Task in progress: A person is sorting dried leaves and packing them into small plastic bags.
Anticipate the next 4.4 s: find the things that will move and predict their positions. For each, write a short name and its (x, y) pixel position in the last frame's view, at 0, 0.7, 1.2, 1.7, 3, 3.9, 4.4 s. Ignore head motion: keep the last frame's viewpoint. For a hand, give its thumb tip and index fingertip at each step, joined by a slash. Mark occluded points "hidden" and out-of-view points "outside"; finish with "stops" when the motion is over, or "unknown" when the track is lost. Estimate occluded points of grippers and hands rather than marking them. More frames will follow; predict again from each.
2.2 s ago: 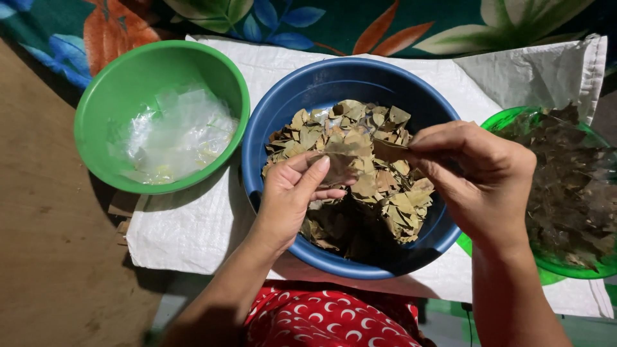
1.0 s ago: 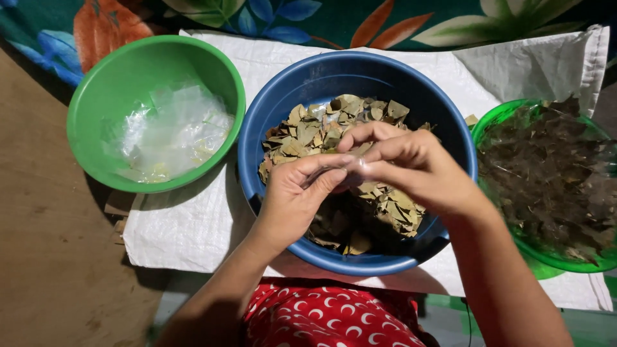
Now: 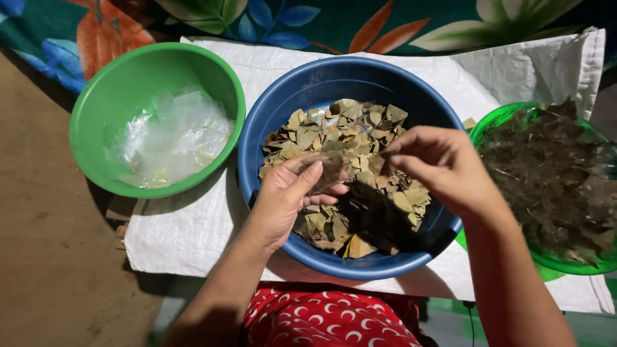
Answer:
small clear plastic bag: (333, 168) (342, 179) (349, 178) (338, 180) (511, 195) hidden hidden
dried bay leaf: (380, 162) (374, 160) (356, 168) hidden hidden hidden hidden
left hand: (319, 162)/(331, 160) (332, 180)/(346, 165) (335, 181)/(347, 164) (341, 182)/(345, 170) (331, 201)/(339, 187) (318, 183)/(328, 178) (321, 182)/(330, 178)
right hand: (394, 162)/(386, 151) (377, 166)/(387, 160) (382, 179)/(363, 160) (349, 203)/(365, 145) (512, 209)/(512, 192) (355, 217)/(338, 204) (388, 226)/(350, 177)

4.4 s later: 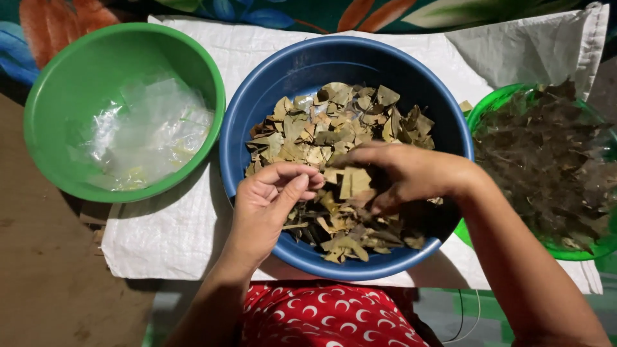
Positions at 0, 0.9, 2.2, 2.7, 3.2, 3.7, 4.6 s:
small clear plastic bag: hidden hidden (115, 75) (292, 129) (328, 144) stops
dried bay leaf: hidden hidden hidden (382, 162) (398, 111) (364, 125) (384, 112)
left hand: (306, 176)/(316, 171) (306, 178)/(315, 171) (89, 68)/(80, 64) (275, 116)/(276, 103) (320, 150)/(313, 111) (312, 147)/(300, 115) (309, 144)/(296, 132)
right hand: (379, 217)/(337, 167) (352, 165)/(351, 160) (379, 176)/(367, 170) (384, 166)/(380, 157) (389, 129)/(391, 106) (356, 139)/(364, 122) (375, 134)/(379, 99)

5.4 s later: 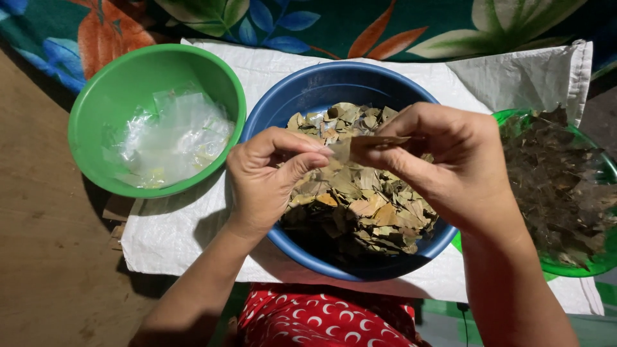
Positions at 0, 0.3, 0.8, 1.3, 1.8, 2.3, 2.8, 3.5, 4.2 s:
small clear plastic bag: (342, 162) (349, 171) (352, 167) (344, 171) (323, 165) (322, 158) (325, 159) (330, 156) (326, 161)
dried bay leaf: (374, 146) (364, 167) (358, 162) (342, 165) (316, 162) (309, 151) (313, 150) stops
dried bay leaf: hidden hidden hidden hidden hidden (351, 173) (366, 119) (357, 148) (354, 140)
left hand: (325, 160)/(315, 153) (342, 172)/(333, 164) (343, 183)/(344, 162) (337, 183)/(337, 166) (315, 166)/(319, 155) (314, 161)/(307, 149) (317, 161)/(316, 160) (320, 162)/(323, 158) (319, 163)/(323, 167)
right hand: (377, 157)/(379, 147) (372, 174)/(368, 167) (364, 174)/(378, 147) (366, 164)/(368, 162) (365, 171)/(360, 165) (369, 177)/(365, 180) (383, 125)/(378, 108) (377, 146)/(370, 138) (373, 141)/(370, 127)

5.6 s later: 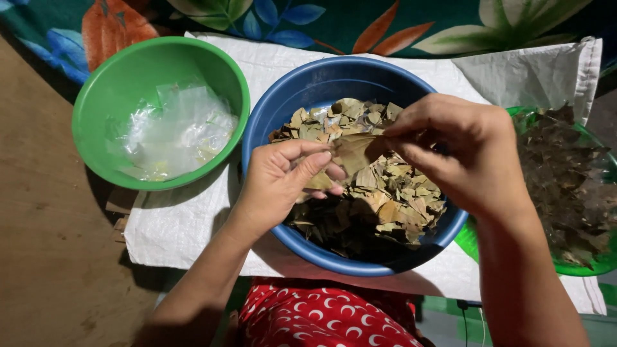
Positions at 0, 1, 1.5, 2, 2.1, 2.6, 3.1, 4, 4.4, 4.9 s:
small clear plastic bag: (335, 164) (330, 163) (330, 160) (326, 155) (326, 156) (327, 156) (328, 156) (330, 151) (336, 165) (338, 168)
dried bay leaf: (358, 152) (332, 161) (330, 158) (327, 153) (328, 154) (329, 154) (330, 155) (333, 147) (338, 162) hidden
dried bay leaf: hidden hidden hidden hidden hidden hidden (386, 152) (387, 108) (381, 118) (364, 147)
left hand: (324, 160)/(334, 152) (330, 167)/(318, 104) (324, 161)/(323, 140) (311, 148)/(318, 152) (315, 150)/(319, 153) (316, 149)/(319, 155) (316, 150)/(324, 155) (319, 151)/(320, 166) (324, 163)/(345, 165) (326, 167)/(342, 157)
right hand: (398, 155)/(390, 135) (358, 165)/(364, 158) (362, 182)/(361, 166) (363, 194)/(362, 188) (371, 187)/(369, 187) (372, 192)/(371, 189) (398, 144)/(399, 142) (407, 115)/(414, 101) (405, 124)/(416, 111) (391, 158)/(394, 152)

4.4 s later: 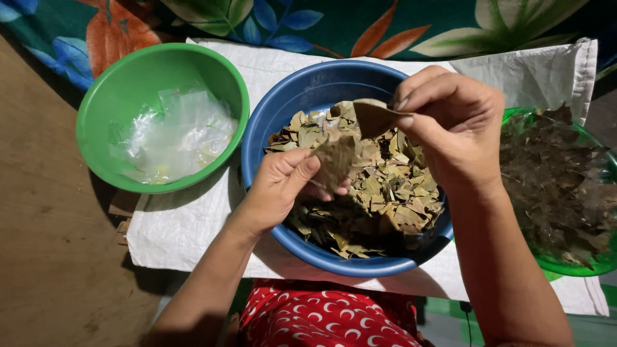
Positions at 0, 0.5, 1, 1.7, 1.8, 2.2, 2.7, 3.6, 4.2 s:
small clear plastic bag: (333, 164) (335, 168) (338, 161) (334, 164) (333, 163) (336, 164) (338, 160) (336, 176) (334, 170)
dried bay leaf: (375, 118) (360, 146) (357, 141) (366, 147) (369, 149) (366, 146) (356, 145) (346, 172) hidden
left hand: (321, 162)/(341, 164) (323, 166)/(339, 156) (328, 170)/(333, 157) (318, 163)/(326, 154) (319, 163)/(327, 155) (320, 164)/(328, 153) (320, 163)/(324, 157) (325, 166)/(336, 156) (338, 181)/(334, 137)
right hand: (399, 123)/(408, 110) (385, 157)/(388, 151) (379, 146)/(378, 138) (395, 152)/(396, 141) (397, 154)/(399, 143) (397, 146)/(395, 136) (383, 143)/(383, 132) (373, 172)/(361, 167) (375, 152)/(362, 120)

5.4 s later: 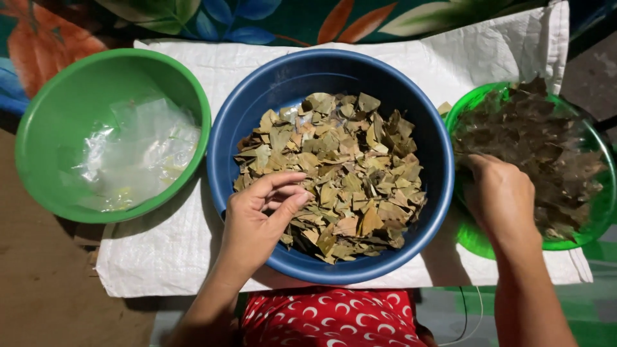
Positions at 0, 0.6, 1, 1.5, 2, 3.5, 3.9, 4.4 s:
small clear plastic bag: hidden hidden hidden hidden (135, 113) (317, 161) (283, 124) (310, 161)
dried bay leaf: hidden hidden hidden (349, 166) (355, 161) (368, 118) (357, 163) (337, 159)
left hand: (306, 200)/(304, 176) (281, 185)/(283, 168) (240, 165)/(240, 149) (116, 139)/(126, 125) (134, 98)/(124, 78) (313, 159)/(314, 155) (288, 128)/(286, 130) (311, 167)/(309, 127)
right hand: (474, 184)/(462, 164) (319, 150)/(315, 147) (333, 153)/(327, 155) (366, 183)/(356, 172) (356, 170)/(352, 162) (375, 118)/(378, 94) (361, 161)/(364, 134) (340, 168)/(339, 163)

